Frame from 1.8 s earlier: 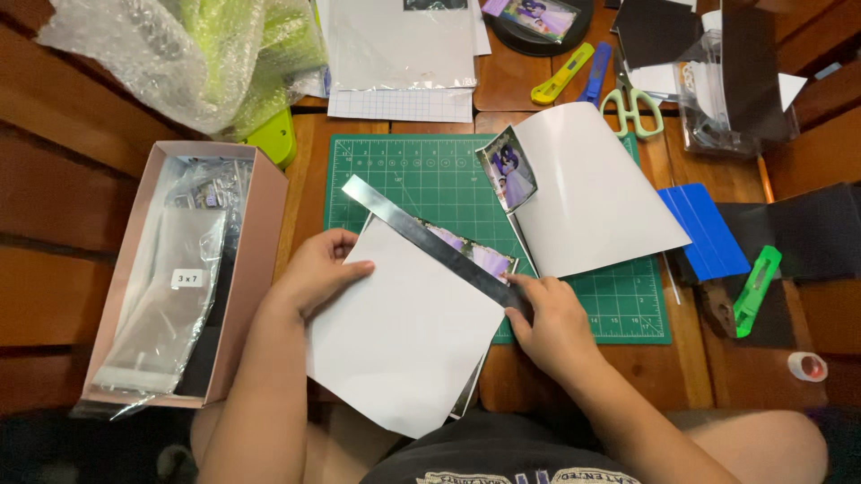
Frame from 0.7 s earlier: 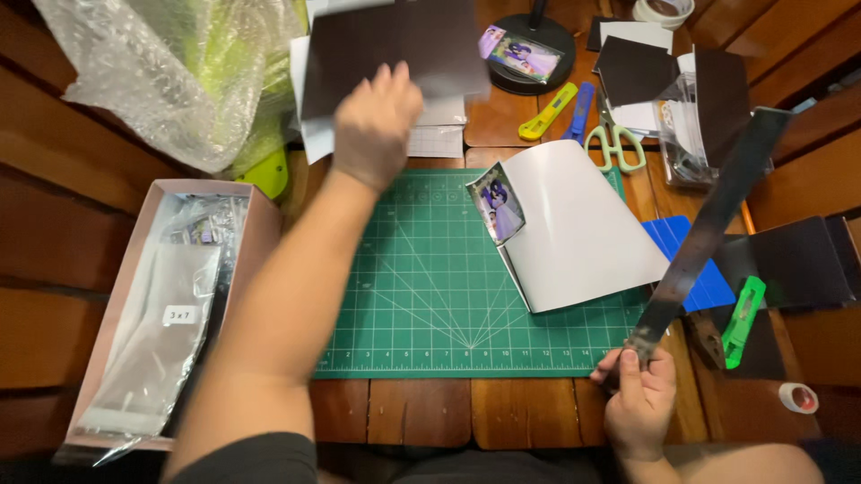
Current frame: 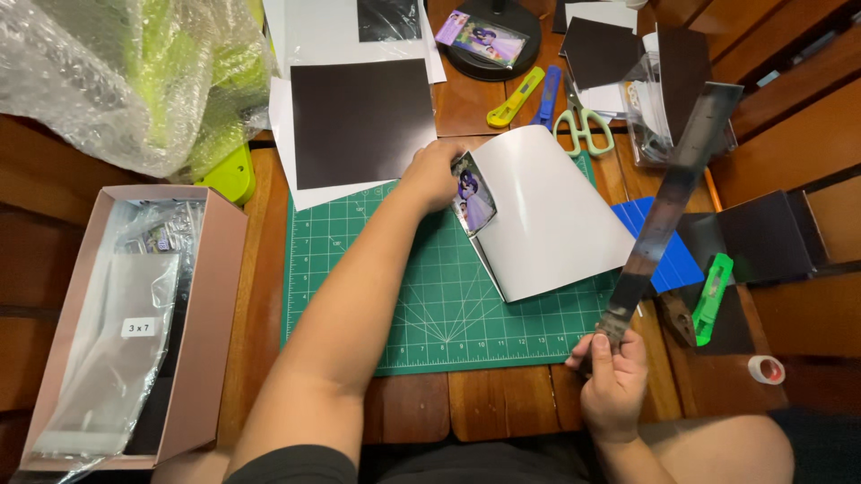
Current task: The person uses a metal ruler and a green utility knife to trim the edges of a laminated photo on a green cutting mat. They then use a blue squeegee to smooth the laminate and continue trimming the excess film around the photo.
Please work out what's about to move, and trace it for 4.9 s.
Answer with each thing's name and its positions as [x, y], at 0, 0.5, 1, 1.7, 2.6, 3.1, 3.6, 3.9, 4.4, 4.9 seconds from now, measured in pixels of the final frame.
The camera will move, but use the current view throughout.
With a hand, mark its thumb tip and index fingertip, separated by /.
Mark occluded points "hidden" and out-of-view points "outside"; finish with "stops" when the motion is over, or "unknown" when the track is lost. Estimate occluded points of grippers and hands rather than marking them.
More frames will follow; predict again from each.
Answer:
metal ruler: [666, 222] [693, 228] [568, 216] [553, 218] stops
blue squeegee: [657, 246] [657, 246] [657, 246] [645, 238] [511, 312] [513, 333] [498, 271] [499, 272] [490, 220] [488, 176]
small photo with curled white laminate sheet: [538, 215] [537, 242] [382, 279] [415, 250] [384, 257] [378, 253] [372, 247] stops
left hand: [453, 176]/[467, 167] [446, 226]/[431, 218] [347, 354]/[339, 342] [408, 323]/[394, 294] [306, 317]/[301, 329] [453, 279]/[454, 260] [441, 280]/[444, 249] stops
right hand: [601, 337]/[599, 335] [607, 341]/[607, 336] [587, 319]/[594, 307] [634, 250]/[661, 223] [536, 310]/[502, 294] [510, 331]/[481, 311] [492, 268]/[469, 254] [495, 270]/[471, 257] [485, 212]/[466, 210] [500, 174]/[482, 165]

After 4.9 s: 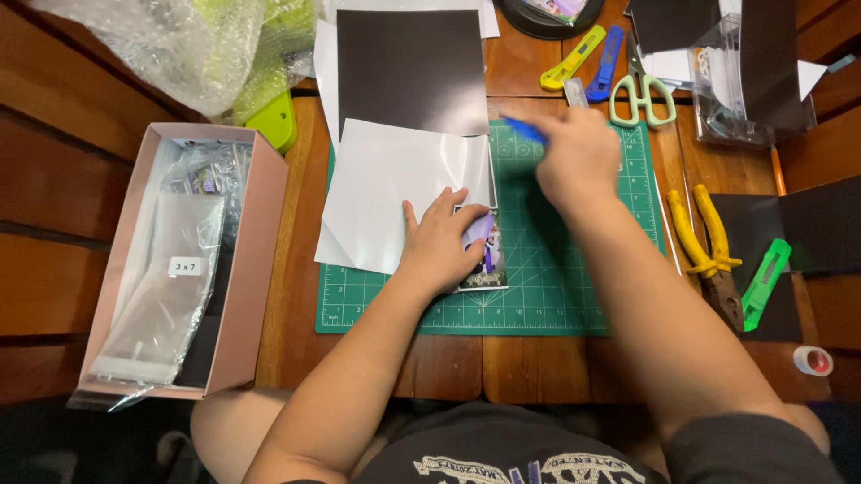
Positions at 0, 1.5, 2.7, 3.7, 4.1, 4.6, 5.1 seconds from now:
blue squeegee: [542, 137] [527, 242] [526, 243] stops
small photo with curled white laminate sheet: [412, 202] [421, 205] [406, 186] [449, 170] [494, 162] [488, 177] [503, 159]
left hand: [480, 243]/[486, 212] [384, 202]/[333, 169] [367, 160]/[351, 162] [444, 212]/[433, 231] [504, 265]/[464, 218] [450, 194]/[444, 201] [463, 148]/[457, 158]
right hand: [551, 137]/[532, 127] [519, 234]/[547, 185] [515, 234]/[547, 187] [516, 235]/[547, 187] [517, 235]/[548, 189] [517, 237]/[547, 189] [517, 240]/[549, 197]

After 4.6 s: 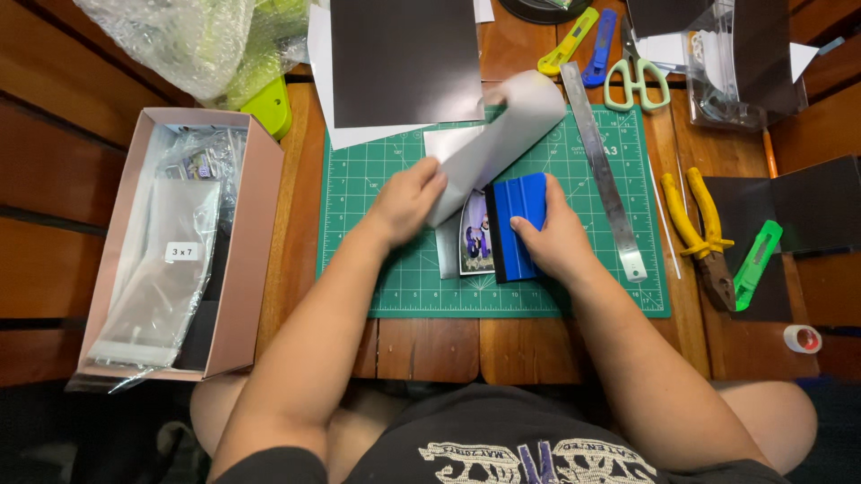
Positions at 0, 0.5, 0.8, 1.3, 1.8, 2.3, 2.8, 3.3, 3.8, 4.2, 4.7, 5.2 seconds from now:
blue squeegee: [521, 227] [518, 231] [503, 234] [471, 235] [457, 243] [466, 259] [447, 246] [432, 246] [427, 244] [433, 247] [433, 250] [446, 254]
small photo with curled white laminate sheet: [484, 161] [499, 143] [527, 136] [533, 142] [535, 156] [517, 167] [519, 159] [519, 166] stops
left hand: [447, 178]/[441, 186] [459, 132]/[453, 143] [462, 124]/[453, 136] [462, 134]/[455, 140] [464, 137]/[457, 142] [451, 133]/[449, 141] stops
right hand: [513, 221]/[543, 174] [513, 224]/[545, 181] [496, 228]/[527, 187] [464, 227]/[494, 189] [448, 234]/[469, 198] [469, 271]/[459, 276] [443, 247]/[420, 252] [427, 248]/[407, 254] [415, 246]/[403, 255] [425, 251]/[414, 259] [420, 254]/[410, 262] [432, 261]/[426, 268]

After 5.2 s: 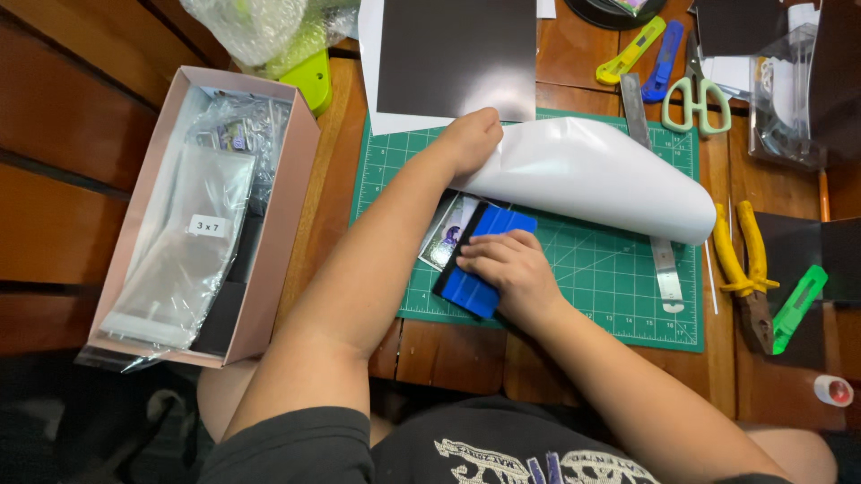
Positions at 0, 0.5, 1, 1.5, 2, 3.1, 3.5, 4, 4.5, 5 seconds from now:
blue squeegee: [486, 259] [462, 243] [473, 252] [495, 271] [530, 271] [489, 256] [465, 243] [462, 242] [484, 258] [539, 293]
right hand: [471, 265]/[462, 271] [446, 242]/[439, 249] [457, 254]/[450, 259] [480, 274]/[472, 280] [515, 271]/[502, 274] [471, 259]/[466, 263] [451, 244]/[443, 251] [447, 242]/[437, 249] [470, 263]/[462, 268] [526, 298]/[520, 298]

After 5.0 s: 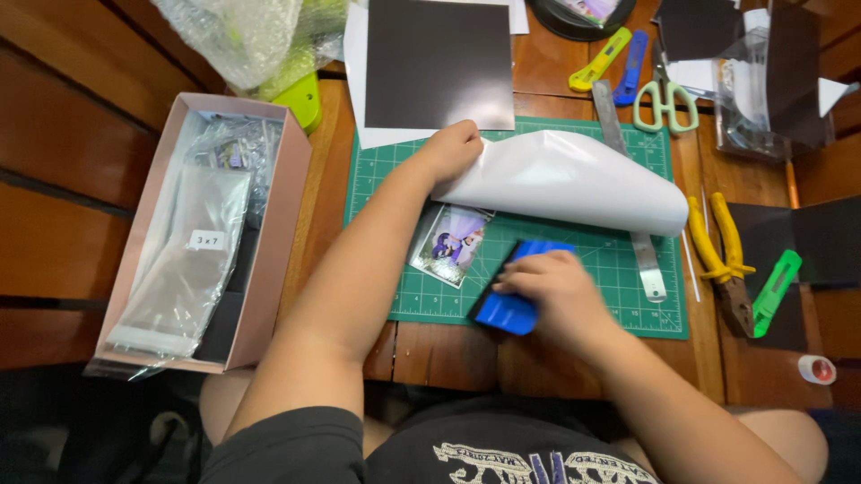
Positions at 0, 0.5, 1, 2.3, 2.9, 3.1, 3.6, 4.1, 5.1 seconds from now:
metal ruler: [628, 188] [628, 188] [628, 188] [628, 188] [628, 188] [628, 188] [625, 182] [655, 143] [512, 244]
blue squeegee: [522, 286] [761, 236] [748, 235] stops
small photo with curled white laminate sheet: [541, 190] [546, 203] [549, 205] [538, 205] [544, 209] [546, 210] [541, 211] [542, 230] [566, 246]
left hand: [480, 144]/[475, 150] [498, 141]/[497, 144] [513, 147]/[508, 144] [459, 184]/[468, 168] [455, 182]/[464, 169] [462, 190]/[443, 159] [473, 257]/[454, 219] [464, 255]/[460, 223] [476, 247]/[475, 219]
right hand: [511, 293]/[506, 294] [797, 212]/[811, 177] [561, 213]/[549, 204] [585, 271]/[554, 240] [666, 309]/[632, 298] [670, 233]/[672, 211] [612, 187]/[626, 169] [638, 150]/[645, 133] [520, 297]/[533, 260]

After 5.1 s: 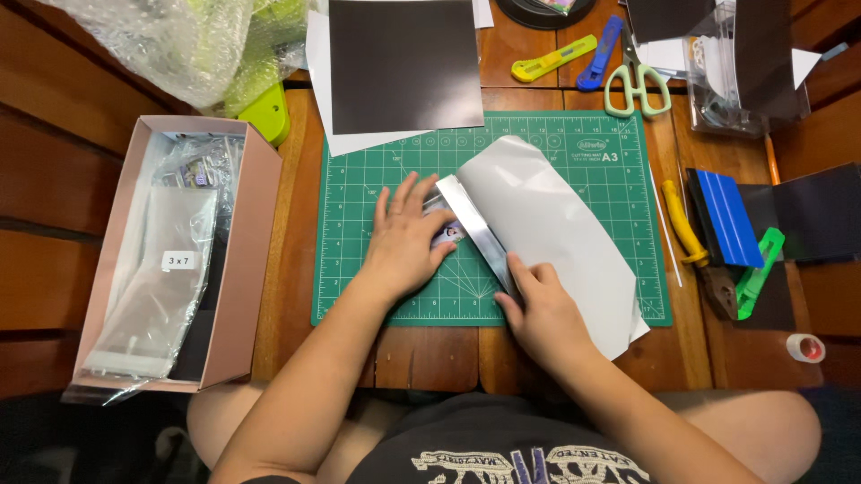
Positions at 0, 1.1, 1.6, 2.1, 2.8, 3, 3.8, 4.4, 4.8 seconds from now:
left hand: [451, 249]/[449, 221] [476, 234]/[456, 192] [472, 230]/[454, 192] stops

